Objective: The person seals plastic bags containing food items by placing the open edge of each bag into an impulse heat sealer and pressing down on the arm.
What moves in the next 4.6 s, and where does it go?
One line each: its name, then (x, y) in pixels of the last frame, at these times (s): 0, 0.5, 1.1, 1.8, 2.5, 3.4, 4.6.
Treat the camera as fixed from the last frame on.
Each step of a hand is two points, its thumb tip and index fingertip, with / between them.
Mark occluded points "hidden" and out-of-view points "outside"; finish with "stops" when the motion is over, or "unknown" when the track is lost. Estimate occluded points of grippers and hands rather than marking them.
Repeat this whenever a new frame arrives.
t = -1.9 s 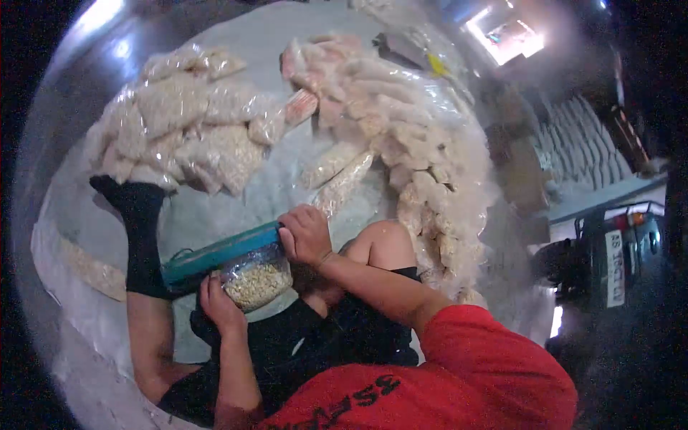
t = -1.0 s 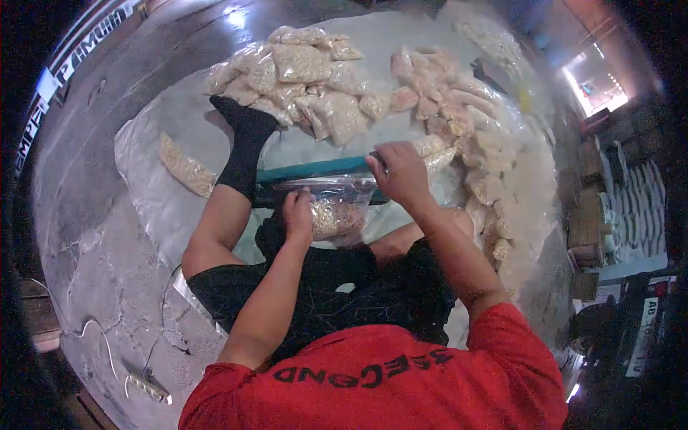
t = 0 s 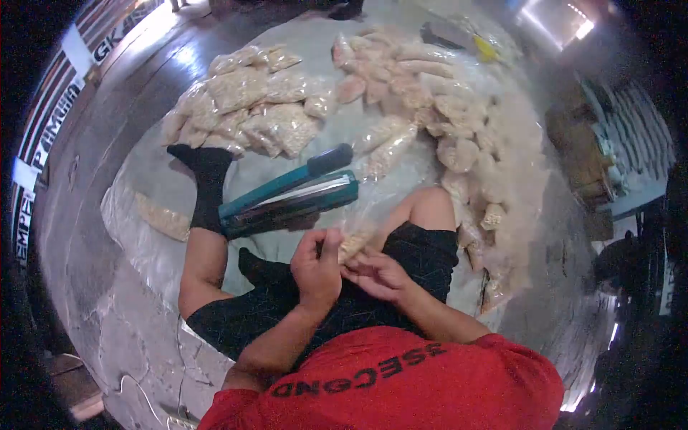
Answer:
clear bag of soybeans: (353, 245) (419, 251) (384, 266) hidden hidden hidden hidden
clear bag of soybeans: hidden hidden hidden (457, 210) (482, 175) (319, 242) (310, 240)
left hand: (333, 234)/(332, 235) (396, 228)/(396, 222) (380, 260)/(376, 234) (347, 227)/(341, 221) (404, 259)/(394, 240) (290, 240)/(285, 242) (276, 235)/(274, 232)
right hand: (364, 255)/(351, 245) (447, 245)/(445, 239) (457, 236)/(453, 239) (454, 215)/(472, 206) (482, 191)/(486, 185) (340, 227)/(347, 215) (341, 204)/(342, 204)

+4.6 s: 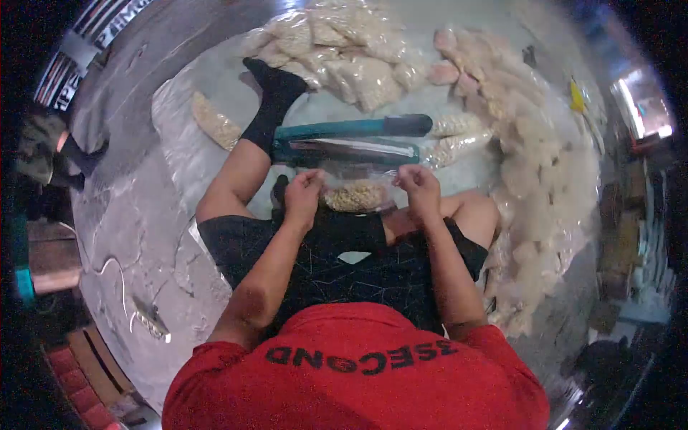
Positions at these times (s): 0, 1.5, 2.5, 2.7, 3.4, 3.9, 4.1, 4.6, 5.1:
teal impulse heat sealer: (346, 142) (346, 142) (346, 142) (346, 142) (340, 142) (342, 151) (343, 155) (344, 157) (342, 150)
clear bag of soybeans: (355, 193) (354, 184) (348, 180) stops
left hand: (324, 175)/(323, 172) (323, 155)/(326, 157) (313, 149)/(317, 153) stops
right hand: (400, 172)/(400, 172) (399, 159)/(392, 164) (392, 151)/(395, 159) (392, 154)/(395, 160) (387, 134)/(393, 124) (386, 138)/(389, 129) (386, 139)/(390, 130) stops

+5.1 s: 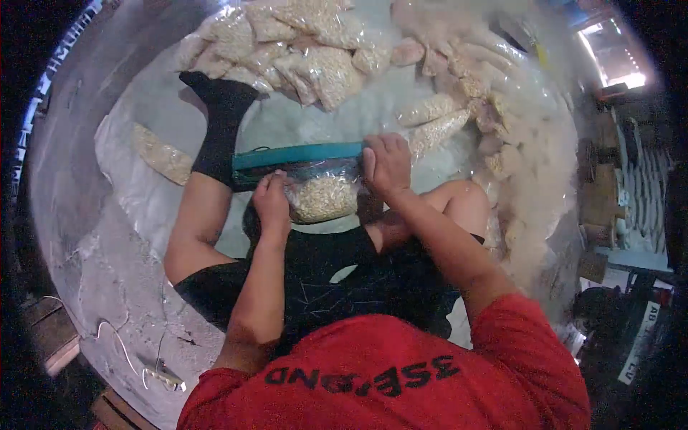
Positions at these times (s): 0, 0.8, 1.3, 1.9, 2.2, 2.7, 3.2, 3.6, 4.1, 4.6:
clear bag of soybeans: (324, 196) (322, 196) (324, 194) (426, 252) (450, 267) (465, 252) (356, 142) (281, 21) stops
clear bag of soybeans: hidden hidden hidden hidden hidden hidden hidden (500, 194) (446, 254) (343, 218)
left hand: (280, 173)/(286, 175) (280, 171)/(285, 176) (282, 173)/(286, 178) (392, 267)/(394, 256) (409, 240)/(436, 231) (461, 305)/(487, 268) (380, 82)/(370, 65) (366, 126)/(364, 127) (418, 247)/(407, 213) (302, 212)/(297, 210)
right hand: (368, 150)/(370, 138) (373, 147)/(383, 127) (359, 157)/(368, 151) (421, 265)/(400, 237) (466, 269)/(469, 250) (494, 267)/(485, 267) (485, 197)/(496, 197) (506, 194)/(505, 194) (498, 225)/(494, 221) (381, 195)/(380, 193)

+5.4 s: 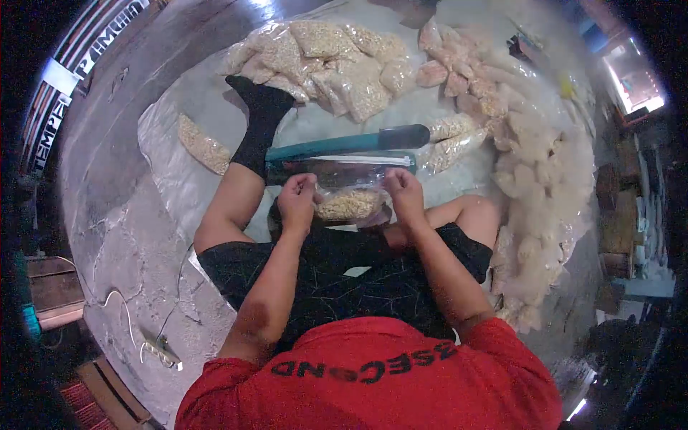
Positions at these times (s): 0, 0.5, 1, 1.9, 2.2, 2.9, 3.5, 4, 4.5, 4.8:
teal impulse heat sealer: (342, 155) (342, 155) (342, 155) (342, 155) (340, 165) (347, 185) (344, 174) (338, 162) (339, 158) (336, 154)
clear bag of soybeans: (349, 201) (346, 196) (346, 194) (345, 192) (347, 190) (341, 183) (343, 184) (345, 193) stops
left hand: (315, 177)/(315, 178) (308, 167)/(311, 173) (307, 166)/(313, 171) (309, 168)/(315, 174) (308, 169)/(313, 172) (306, 172)/(313, 173) (306, 170)/(314, 173) stops
right hand: (388, 172)/(385, 178) (387, 167)/(381, 177) (385, 164)/(382, 175) (427, 134)/(434, 126) (384, 152)/(392, 136) (381, 152)/(389, 142) (386, 157)/(391, 145) (385, 157)/(392, 147) (382, 155)/(389, 143) (380, 139)/(386, 122)

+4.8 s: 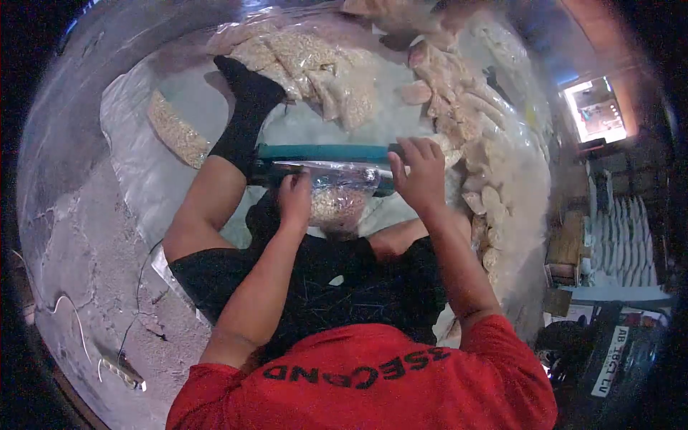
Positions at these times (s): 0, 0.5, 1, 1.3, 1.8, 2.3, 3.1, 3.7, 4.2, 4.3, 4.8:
clear bag of soybeans: (339, 202) (340, 200) (407, 223) (470, 264) (452, 260) (400, 241) hidden hidden hidden hidden hidden
clear bag of soybeans: hidden hidden hidden hidden hidden hidden (473, 261) (467, 256) (359, 216) stops
left hand: (304, 169)/(306, 176) (310, 172)/(311, 180) (393, 214)/(391, 220) (418, 222)/(446, 229) (467, 318)/(486, 279) (424, 195)/(405, 176) (387, 251)/(382, 248) (450, 218)/(443, 201) (328, 202)/(325, 202) (331, 197)/(326, 194) (330, 208)/(327, 203)
right hand: (397, 155)/(405, 140) (376, 168)/(383, 164) (395, 250)/(378, 243) (480, 270)/(468, 245) (473, 277)/(463, 276) (452, 280)/(454, 283) (469, 267)/(469, 270) (502, 261)/(499, 252) (390, 208)/(392, 206) (392, 204)/(393, 202) (397, 195)/(397, 190)

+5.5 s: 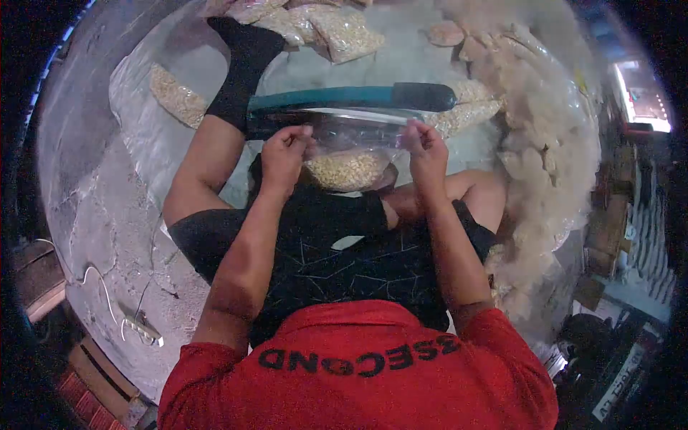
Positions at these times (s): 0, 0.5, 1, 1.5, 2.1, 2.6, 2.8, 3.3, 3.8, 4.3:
teal impulse heat sealer: (342, 111) (342, 111) (342, 111) (342, 111) (342, 111) (342, 111) (342, 111) (324, 108) stops
clear bag of soybeans: (348, 164) (346, 163) (347, 161) (346, 160) (346, 155) (346, 155) (346, 156) (341, 152) (334, 143) (327, 138)
right hand: (406, 129)/(404, 128) (402, 127)/(398, 129) (401, 134)/(394, 140) (398, 130)/(394, 136) (398, 125)/(396, 135) (405, 127)/(406, 134) (443, 122)/(452, 116) (389, 119)/(393, 102) (373, 123)/(390, 99) (368, 128)/(388, 101)

